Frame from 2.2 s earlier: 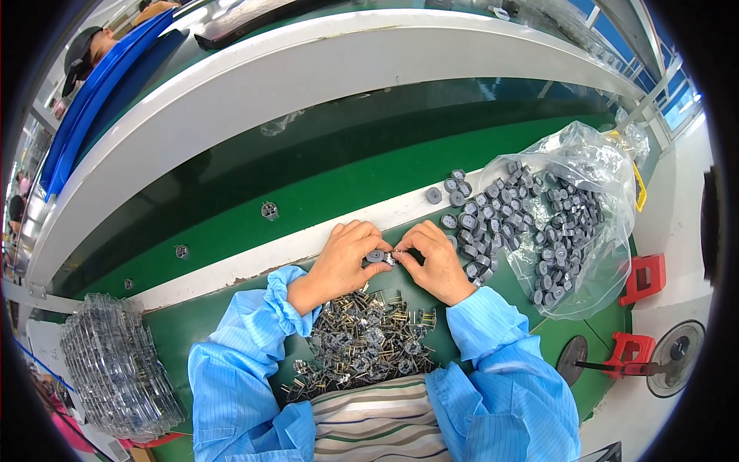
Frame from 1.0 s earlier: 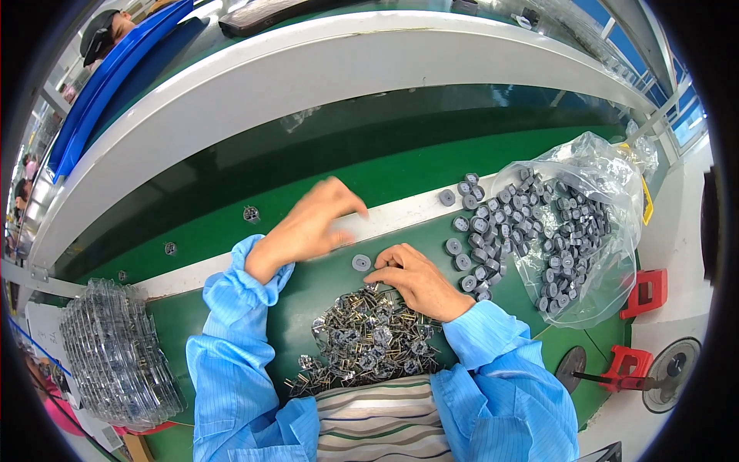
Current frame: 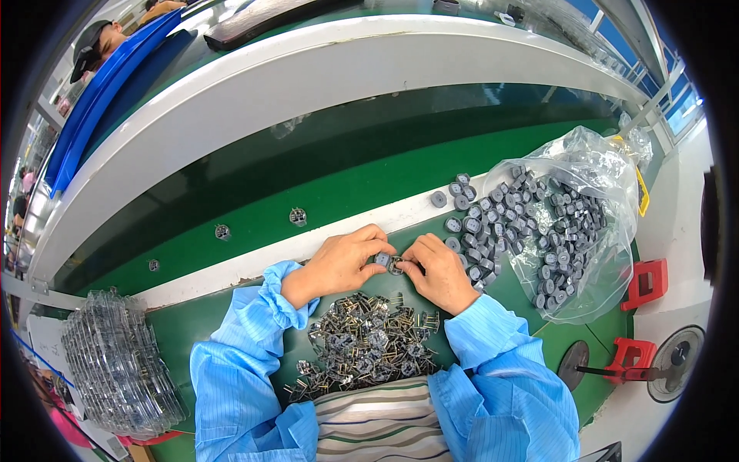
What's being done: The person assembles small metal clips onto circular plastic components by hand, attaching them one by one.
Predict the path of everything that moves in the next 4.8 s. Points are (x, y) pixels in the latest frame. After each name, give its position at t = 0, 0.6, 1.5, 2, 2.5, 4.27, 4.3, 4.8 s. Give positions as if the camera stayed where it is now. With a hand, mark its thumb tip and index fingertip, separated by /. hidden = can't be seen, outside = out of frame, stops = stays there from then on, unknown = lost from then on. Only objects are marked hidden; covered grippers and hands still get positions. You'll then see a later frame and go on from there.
gray plastic disc: (382, 260) (381, 251) (386, 261) (385, 260) (333, 208) (273, 226) stops
gray plastic disc: (454, 225) (454, 225) (454, 225) (454, 225) (447, 226) (383, 263) stops
small pronged metal clip: (395, 264) (399, 254) (386, 260) (385, 259) (332, 206) (273, 224) stops
left hand: (381, 273)/(394, 252) (387, 267)/(385, 241) (390, 276)/(386, 253) (390, 274)/(388, 254) (342, 215)/(336, 200) (390, 280)/(381, 256) (390, 280)/(381, 256) (389, 272)/(382, 251)
right hand: (401, 266)/(411, 261) (410, 259)/(418, 258) (395, 258)/(402, 253) (395, 259)/(403, 257) (448, 235)/(447, 222) (392, 260)/(399, 256) (393, 260)/(399, 256) (396, 257)/(398, 243)

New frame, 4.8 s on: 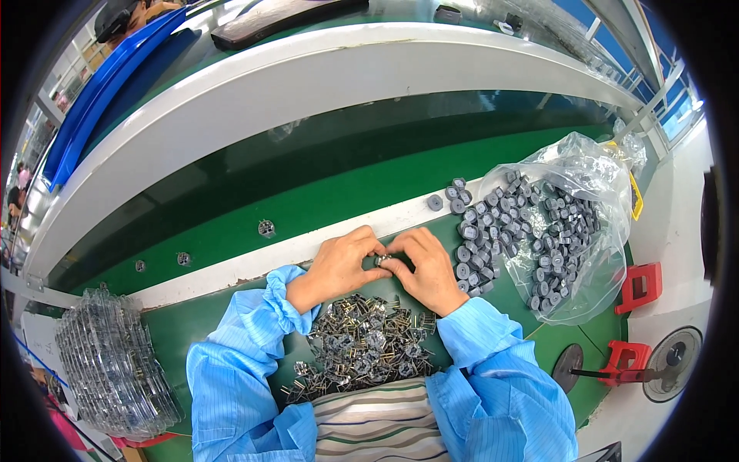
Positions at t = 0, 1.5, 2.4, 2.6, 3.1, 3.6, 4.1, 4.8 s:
gray plastic disc: (380, 261) (175, 260) stops
small pronged metal clip: (381, 260) (175, 259) stops
small pronged metal clip: hidden hidden (391, 303) (392, 298) (395, 263) (400, 264) (383, 262) (382, 262)
right hand: (393, 259)/(396, 245) (458, 303)/(478, 287) (395, 309)/(388, 305) (396, 302)/(394, 293) (402, 270)/(406, 263) (405, 263)/(410, 258) (394, 260)/(397, 254) (420, 237)/(426, 228)

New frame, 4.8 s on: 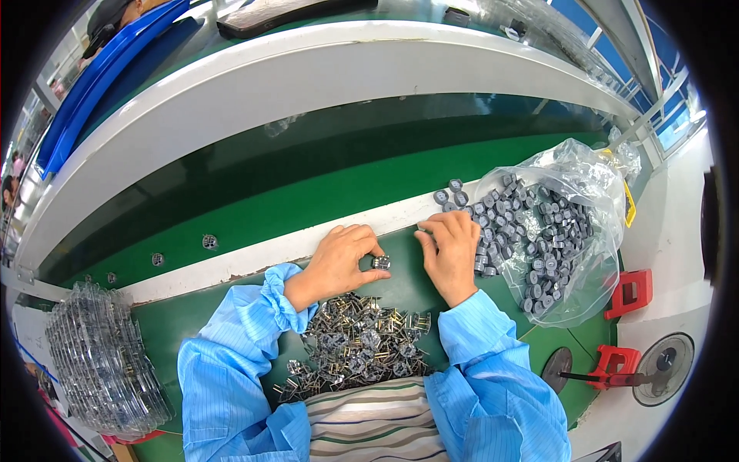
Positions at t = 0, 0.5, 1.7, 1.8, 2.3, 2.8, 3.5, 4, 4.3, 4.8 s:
gray plastic disc: (380, 263) (392, 282) (336, 200) (314, 190) (262, 203) stops
gray plastic disc: hidden hidden hidden hidden hidden (390, 250) (388, 253) (382, 247) (389, 266) (390, 266)
gray plastic disc: hidden hidden hidden hidden (386, 234) (370, 250) (366, 256) (361, 250) (371, 268) (370, 266)
small pronged metal clip: (380, 262) (392, 279) (336, 199) (314, 187) (263, 201) stops
small pronged metal clip: hidden hidden hidden hidden hidden hidden (390, 277) (400, 270) (395, 263) (392, 266)
left hand: (387, 278)/(376, 258) (386, 277)/(375, 257) (342, 211)/(336, 193) (319, 201)/(312, 185) (374, 255)/(373, 213) (380, 269)/(381, 230) (379, 269)/(382, 247) (377, 263)/(377, 243) (386, 282)/(387, 262) (386, 281)/(384, 261)
right hand: (416, 238)/(422, 229) (422, 241)/(429, 230) (439, 236)/(437, 230) (427, 240)/(426, 230) (407, 254)/(401, 239) (393, 265)/(393, 255) (391, 287)/(395, 284) (402, 272)/(403, 265) (398, 266)/(402, 260) (393, 266)/(401, 263)

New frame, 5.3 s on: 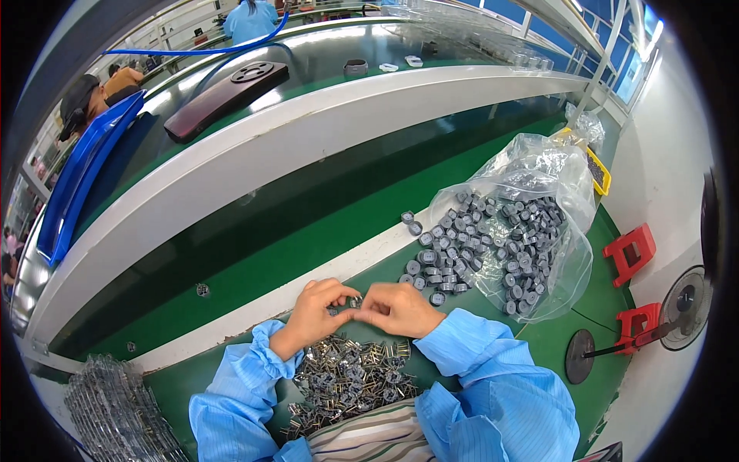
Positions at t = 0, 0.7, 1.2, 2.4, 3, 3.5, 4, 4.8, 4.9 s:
gray plastic disc: (354, 303) (195, 307) stops
gray plastic disc: (340, 310) (330, 314) (342, 301) (345, 303) (338, 301) (284, 257) (199, 296) stops
small pronged metal clip: (356, 301) (195, 306) stops
small pronged metal clip: hidden (348, 298) (362, 295) (329, 299) (326, 298) (282, 255) (199, 295) stops
left hand: (357, 313)/(354, 294) (330, 328)/(340, 302) (352, 320)/(342, 296) (357, 314)/(349, 297) (356, 311)/(350, 295) (306, 270)/(296, 251) (348, 305)/(353, 288) (347, 296)/(339, 285) (347, 294)/(339, 279)
right hand: (360, 319)/(366, 310) (367, 303)/(383, 304) (364, 309)/(364, 297) (360, 299)/(364, 293) (362, 301)/(364, 295) (397, 284)/(396, 265) (365, 303)/(362, 296) (365, 300)/(365, 292) (362, 313)/(360, 305)

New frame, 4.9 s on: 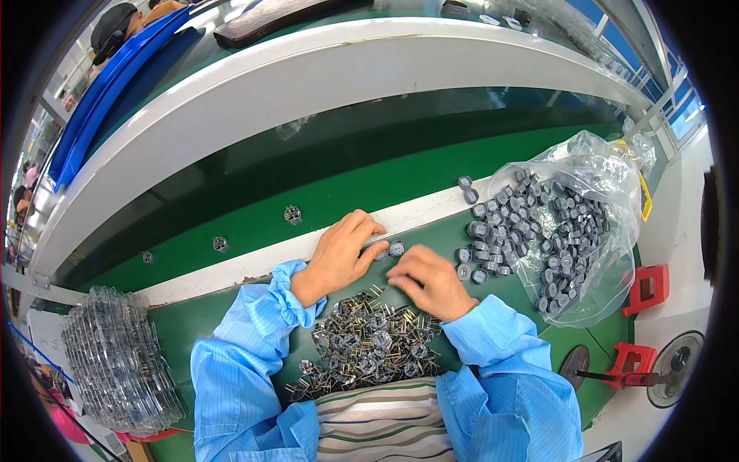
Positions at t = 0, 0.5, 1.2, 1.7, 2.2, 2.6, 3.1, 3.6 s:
gray plastic disc: (396, 248) (394, 249) (394, 259) (394, 264) (374, 222) (224, 239) stops
gray plastic disc: (380, 253) (376, 250) (377, 257) (379, 265) (351, 268) (351, 268) (366, 260) (379, 253)
small pronged metal clip: hidden (409, 251) (411, 254) (397, 264) (374, 221) (224, 238) stops
left hand: (387, 251)/(381, 233) (386, 261)/(391, 241) (389, 273)/(392, 252) (393, 278)/(395, 256) (377, 238)/(375, 219) (348, 231)/(344, 202) (386, 255)/(392, 242) (386, 270)/(391, 246)
right hand: (398, 274)/(400, 265) (413, 258)/(418, 252) (411, 254)/(417, 250) (402, 262)/(408, 258) (389, 304)/(392, 295) (379, 319)/(385, 310) (409, 263)/(418, 260) (406, 265)/(411, 256)

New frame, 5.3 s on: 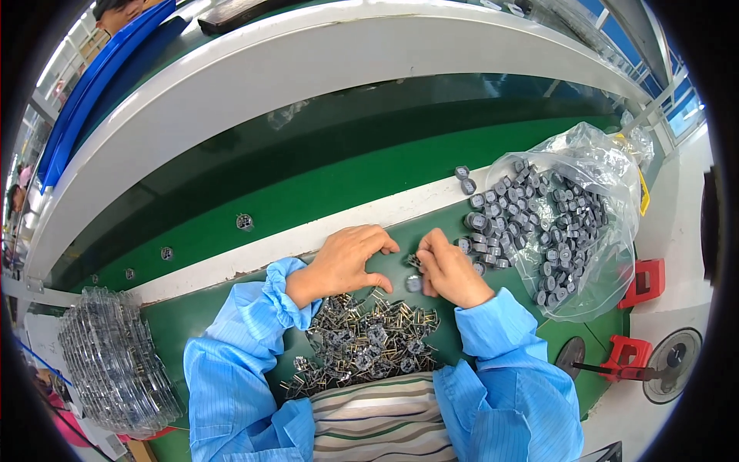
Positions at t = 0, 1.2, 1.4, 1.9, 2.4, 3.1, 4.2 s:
gray plastic disc: (413, 283) (385, 255) (382, 245) (352, 229) (304, 205) stops
gray plastic disc: hidden hidden hidden (441, 256) (401, 258) stops
small pronged metal clip: (415, 261) (387, 255) (386, 245) (348, 225) (305, 203) stops
small pronged metal clip: hidden hidden hidden hidden hidden (383, 300) (398, 266)
left hand: (391, 280)/(391, 248) (387, 269)/(385, 248) (380, 258)/(377, 237) (366, 232)/(360, 186) (377, 260)/(385, 237) (378, 246)/(376, 228) (382, 257)/(380, 237)
right hand: (418, 255)/(422, 254) (393, 254)/(399, 249) (413, 256)/(416, 240) (458, 266)/(451, 241) (375, 309)/(372, 298) (382, 298)/(383, 291) (411, 261)/(407, 252)

